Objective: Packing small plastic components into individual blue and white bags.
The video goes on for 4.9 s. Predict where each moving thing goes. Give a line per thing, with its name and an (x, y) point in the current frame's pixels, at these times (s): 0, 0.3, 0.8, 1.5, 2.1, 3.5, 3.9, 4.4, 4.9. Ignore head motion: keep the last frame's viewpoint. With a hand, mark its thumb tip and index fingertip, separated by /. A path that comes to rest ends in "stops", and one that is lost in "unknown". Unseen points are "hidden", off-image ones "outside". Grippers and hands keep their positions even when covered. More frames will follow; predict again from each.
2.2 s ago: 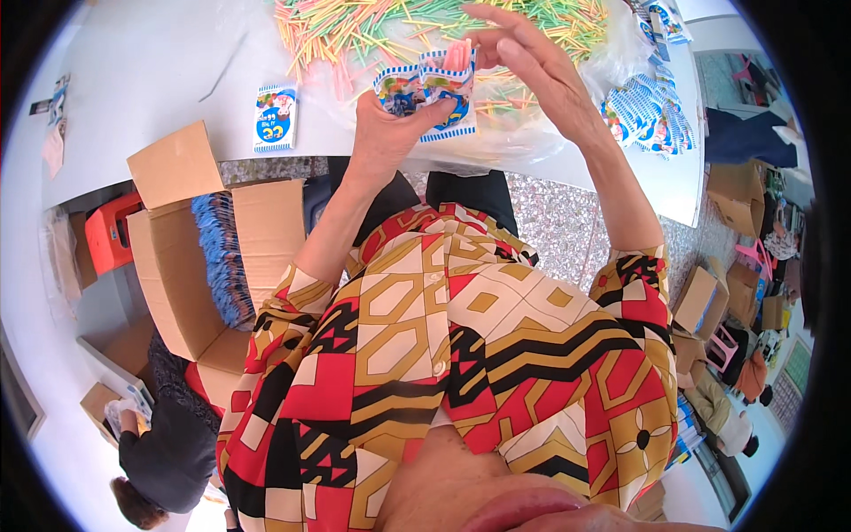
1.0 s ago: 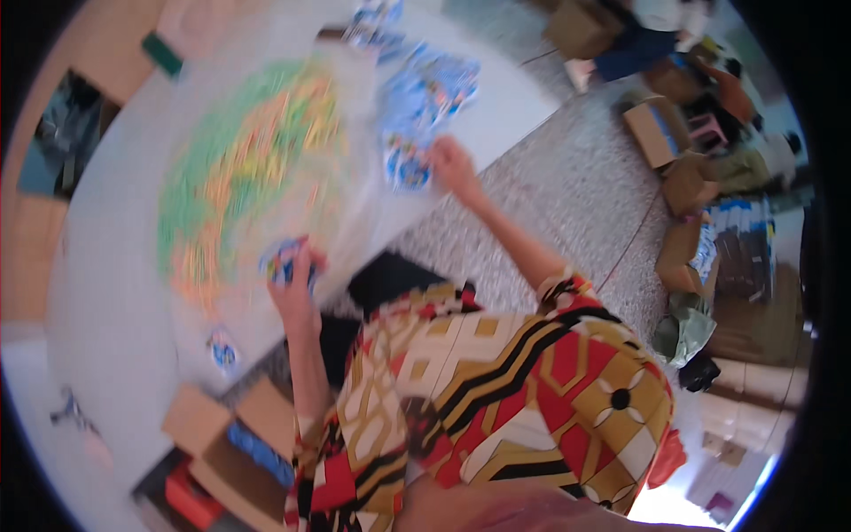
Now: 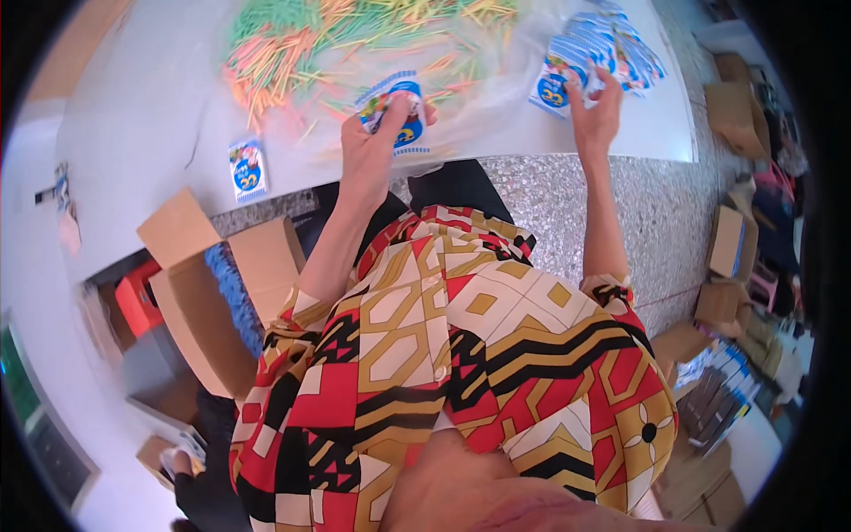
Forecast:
blue and white bag: (395, 113) (406, 119) (391, 125) (374, 121) (389, 152) (275, 183) (284, 179) (280, 181) (297, 159)
bunch of colorful plastic sticks: hidden hidden hidden hidden hidden hidden hidden (300, 29) (392, 37)
left hand: (402, 99)/(418, 106) (416, 111)/(425, 117) (397, 131)/(401, 130) (388, 137)/(382, 134) (398, 164)/(392, 167) (281, 183)/(283, 186) (289, 183)/(291, 185) (284, 184)/(284, 174) (300, 163)/(300, 149)
right hand: (568, 82)/(590, 73) (484, 89)/(482, 60) (399, 114)/(396, 102) (405, 120)/(395, 103) (415, 150)/(411, 144) (310, 55)/(287, 60) (306, 67)/(289, 71) (301, 36)/(300, 34) (379, 53)/(378, 48)

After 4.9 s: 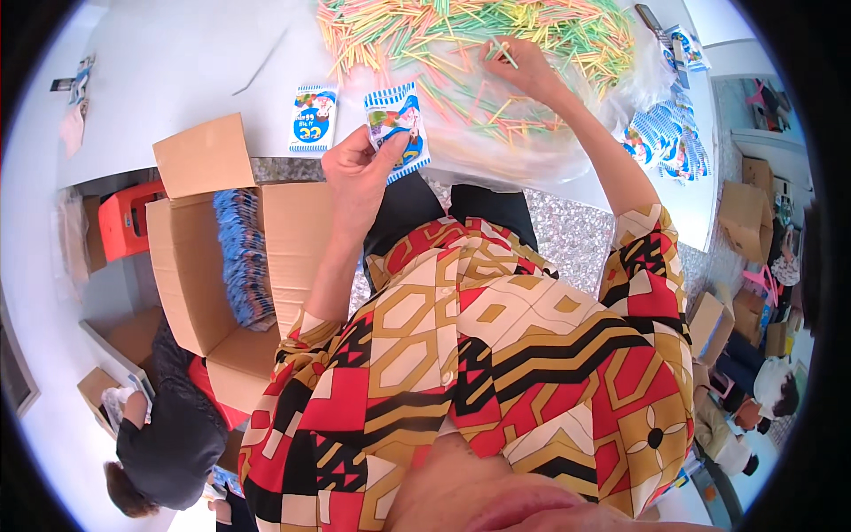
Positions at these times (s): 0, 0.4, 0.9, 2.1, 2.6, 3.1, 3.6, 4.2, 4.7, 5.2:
blue and white bag: (398, 129) (432, 113) (478, 102) (479, 117) (485, 102) (478, 78) (522, 121) (614, 162) (621, 162) (621, 162)
bunch of colorful plastic sticks: (503, 52) (521, 36) (536, 43) (524, 63) (495, 56) (493, 42) hidden hidden hidden hidden
left hand: (401, 133)/(402, 120) (431, 119)/(426, 123) (474, 116)/(461, 118) (476, 124)/(467, 117) (477, 107)/(470, 108) (473, 81)/(480, 70) (493, 112)/(506, 111) (419, 115)/(423, 100) (305, 117)/(277, 110) (312, 113)/(285, 106)
right hand: (485, 60)/(484, 56) (495, 52)/(494, 43) (511, 67)/(506, 54) (527, 111)/(518, 95) (499, 67)/(482, 48) (507, 61)/(495, 43) (536, 123)/(532, 104) (620, 153)/(622, 144) (642, 144)/(649, 130) (609, 129)/(609, 114)

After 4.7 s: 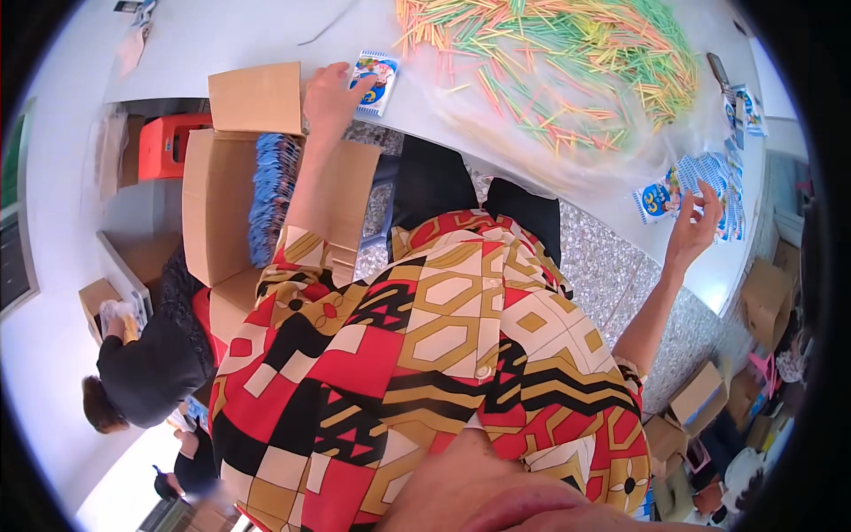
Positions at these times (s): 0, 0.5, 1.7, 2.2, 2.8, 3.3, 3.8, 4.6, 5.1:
blue and white bag: (372, 84) (376, 77) (358, 74) (491, 111) (519, 154) (522, 138) (515, 130) (518, 128) (523, 135)
left hand: (369, 81)/(342, 67) (377, 78)/(352, 65) (352, 62)/(349, 60) (485, 95)/(485, 90) (517, 140)/(517, 134) (522, 135)/(498, 137) (517, 129)/(497, 128) (516, 128)/(493, 126) (520, 136)/(502, 136)
right hand: (688, 193)/(697, 181) (661, 169)/(664, 155) (616, 150)/(613, 135) (514, 101)/(513, 91) (531, 127)/(537, 121) (551, 138)/(558, 111) (551, 133)/(556, 119) (552, 135)/(559, 125) (555, 135)/(565, 128)

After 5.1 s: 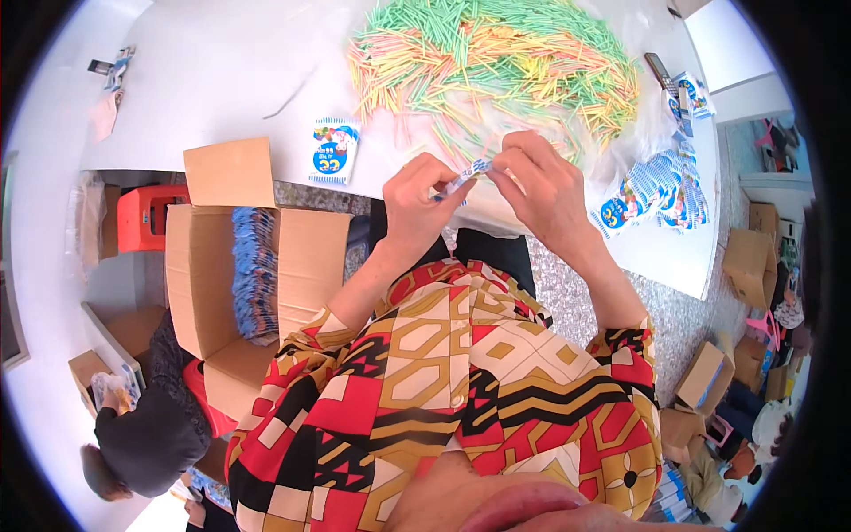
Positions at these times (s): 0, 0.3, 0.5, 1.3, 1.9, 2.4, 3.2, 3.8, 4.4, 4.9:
blue and white bag: (464, 180) (467, 184) (471, 192) (472, 184) (444, 151) (424, 144) (442, 147) (454, 155) (452, 146) (460, 159)
left hand: (465, 180)/(448, 184) (471, 186)/(453, 187) (474, 193)/(456, 191) (468, 190)/(464, 183) (447, 161)/(434, 162) (423, 148)/(414, 152) (441, 146)/(442, 148) (457, 166)/(443, 168) (449, 161)/(429, 167) (450, 171)/(441, 168)
right hand: (495, 172)/(502, 164) (488, 191)/(489, 181) (493, 195)/(494, 186) (486, 186)/(485, 173) (466, 125)/(455, 111) (473, 56)/(452, 45) (457, 124)/(451, 117) (477, 144)/(464, 118) (482, 148)/(482, 126) (478, 171)/(477, 159)

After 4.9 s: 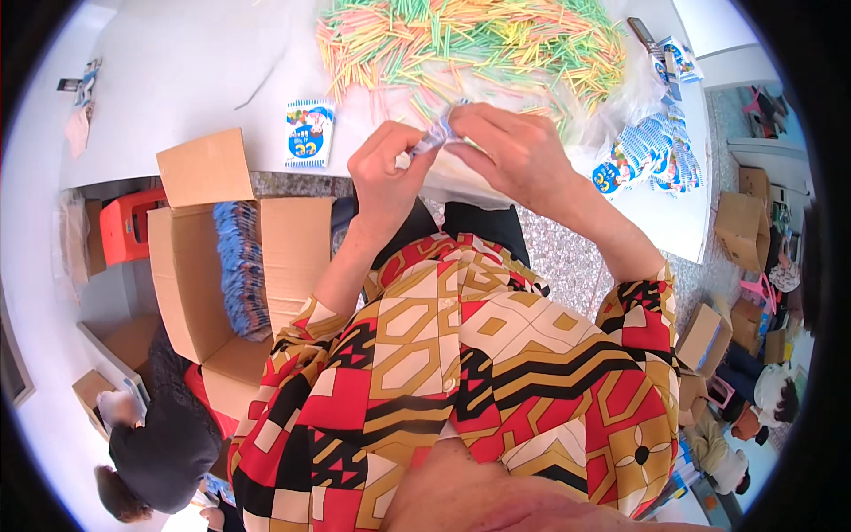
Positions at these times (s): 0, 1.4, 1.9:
blue and white bag: (440, 132) (382, 127) (388, 128)
left hand: (431, 145)/(421, 142) (387, 132)/(376, 140) (392, 135)/(374, 147)
right hand: (460, 143)/(459, 131) (422, 3)/outside (411, 4)/outside

